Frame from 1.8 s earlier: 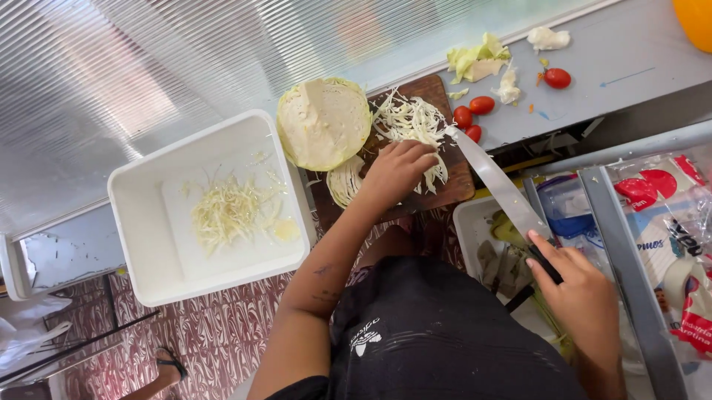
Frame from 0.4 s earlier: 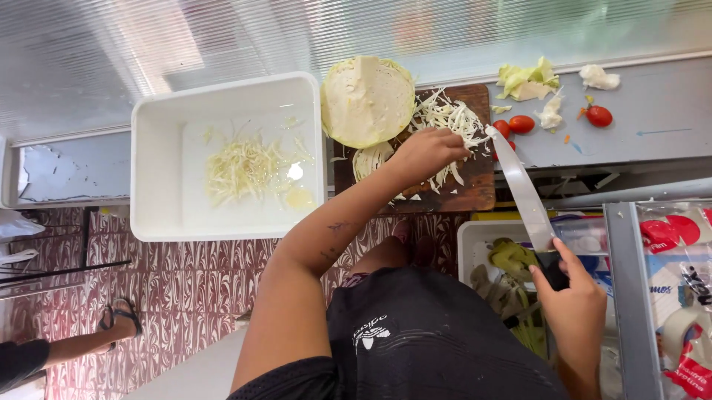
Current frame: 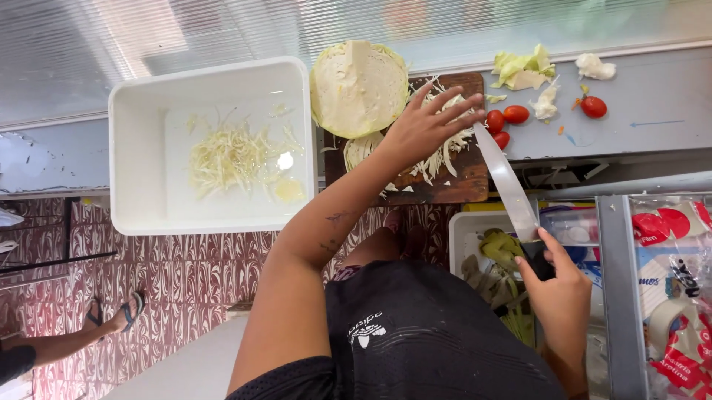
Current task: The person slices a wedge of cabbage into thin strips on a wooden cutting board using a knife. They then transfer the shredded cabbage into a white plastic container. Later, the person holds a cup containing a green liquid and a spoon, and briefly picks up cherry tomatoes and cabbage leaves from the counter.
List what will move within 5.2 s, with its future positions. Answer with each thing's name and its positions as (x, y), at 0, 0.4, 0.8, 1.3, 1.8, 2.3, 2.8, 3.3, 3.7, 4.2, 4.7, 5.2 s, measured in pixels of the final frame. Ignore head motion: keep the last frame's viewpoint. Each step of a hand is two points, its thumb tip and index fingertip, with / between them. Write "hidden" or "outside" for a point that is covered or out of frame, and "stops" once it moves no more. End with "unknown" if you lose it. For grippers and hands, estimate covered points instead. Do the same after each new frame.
black-handled kitchen knife: (512, 198) (525, 206) (542, 210) (528, 229) (500, 224) (487, 210) (480, 201) (474, 191) (484, 213) (522, 258) (514, 244) (485, 227)
pile of cabbage strips: (443, 136) (441, 119) (440, 116) (440, 115) (440, 112) (440, 112) (439, 113) (433, 113) (437, 112) (440, 115) (443, 135) (445, 137)
left hand: (428, 125)/(485, 113) (447, 163)/(445, 157) (469, 165)/(477, 163) (471, 166)/(466, 164) (469, 166)/(469, 162) (463, 172)/(469, 166) (466, 172)/(469, 167) (467, 181)/(471, 174) (469, 180)/(475, 175) (459, 167)/(468, 164) (435, 112)/(437, 113) (438, 102)/(436, 96)
right hand: (519, 264)/(542, 229) (528, 274)/(554, 242) (540, 285)/(568, 258) (531, 297)/(542, 272) (509, 297)/(519, 253) (499, 268)/(495, 231) (491, 252)/(487, 215) (481, 236)/(476, 199) (499, 277)/(497, 234) (528, 336)/(538, 288) (518, 314)/(528, 269) (495, 295)/(501, 251)

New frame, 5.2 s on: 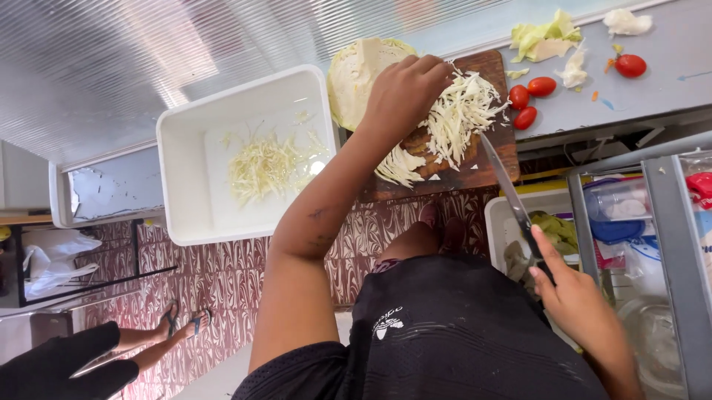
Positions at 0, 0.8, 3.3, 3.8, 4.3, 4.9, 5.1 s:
black-handled kitchen knife: (515, 203) (456, 150) hidden hidden hidden hidden hidden
mate cup with metal straw: hidden hidden outside (43, 341) (72, 331) (41, 362) (52, 367)
left hand: (450, 82)/(447, 76) (360, 194)/(369, 180) (28, 347)/outside (71, 341)/(24, 350) (111, 328)/(78, 319) (100, 383)/(68, 337) (109, 391)/(61, 340)
right hand: (533, 273)/(536, 227) (470, 204)/(484, 164) unknown

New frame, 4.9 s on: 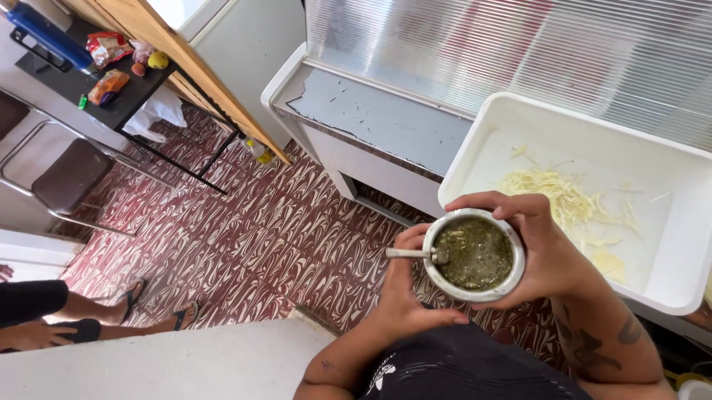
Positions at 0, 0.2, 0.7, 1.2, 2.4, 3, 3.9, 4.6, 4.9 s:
mate cup with metal straw: (473, 256) (479, 271) (479, 283) (463, 270) (485, 343) (492, 354) (508, 312) (476, 277) (483, 286)
left hand: (464, 319)/(433, 237) (464, 335)/(434, 237) (481, 340)/(431, 254) (467, 321)/(408, 257) (443, 351)/(423, 336) (436, 364)/(422, 350) (485, 353)/(456, 285) (479, 313)/(453, 244) (476, 329)/(473, 243)
right hand: (476, 306)/(498, 220) (495, 325)/(497, 231) (517, 338)/(486, 237) (443, 319)/(517, 237) (513, 395)/(492, 274) outside/(498, 288) (501, 358)/(525, 258) (465, 318)/(497, 239) (485, 324)/(496, 241)

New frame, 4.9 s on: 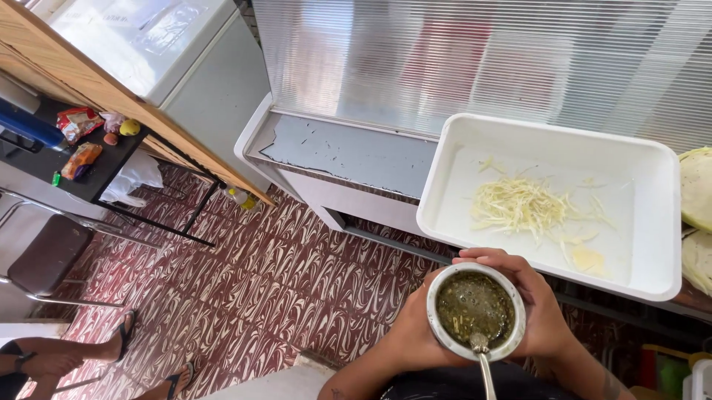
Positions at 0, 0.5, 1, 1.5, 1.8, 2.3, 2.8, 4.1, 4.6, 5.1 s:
mate cup with metal straw: (476, 311) (493, 312) (517, 313) (511, 315) (484, 316) (466, 317) (463, 314) (374, 307) (404, 294) (431, 282)
white plastic tub with shredded cabbage: (551, 206) (551, 206) (551, 206) (551, 206) (551, 206) (530, 199) (458, 181) (317, 143) (308, 137) (310, 142)
left hand: (478, 357)/(460, 267) (505, 358)/(482, 266) (536, 384)/(538, 290) (527, 370)/(515, 278) (494, 357)/(468, 270) (474, 359)/(450, 273) (469, 353)/(444, 270) (393, 333)/(354, 274) unknown
right hand: (485, 351)/(479, 263) (513, 360)/(494, 265) (547, 368)/(532, 264) (536, 369)/(520, 262) (672, 248)/outside (635, 241)/(647, 225) (561, 216)/(561, 209) (383, 168)/(380, 164) (372, 161)/(379, 162) (530, 242)/(518, 237)

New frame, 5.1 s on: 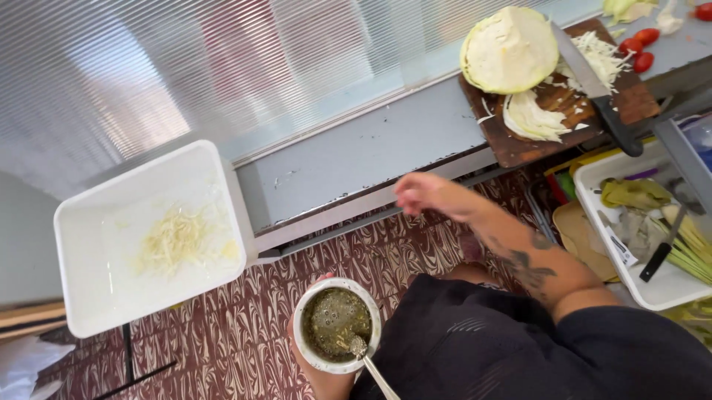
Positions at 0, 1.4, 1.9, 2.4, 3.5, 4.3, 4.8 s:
mate cup with metal straw: (336, 324) (523, 200) (510, 205) (480, 224) (352, 338) (432, 294) (542, 222)
wooden cutting board: (558, 94) (516, 110) (464, 130) (409, 155) (324, 197) (320, 191) (320, 191)
left hand: outside/(320, 379) (563, 218)/(482, 183) (545, 220)/(468, 189) (518, 238)/(438, 206) (385, 352)/(314, 315) (462, 321)/(403, 258) (580, 248)/(507, 191)
right hand: (404, 196)/(395, 196) (595, 98)/(594, 118) (539, 126)/(542, 147) (473, 152)/(479, 171) (379, 193)/(385, 210) (483, 195)/(477, 208) (604, 82)/(648, 49)

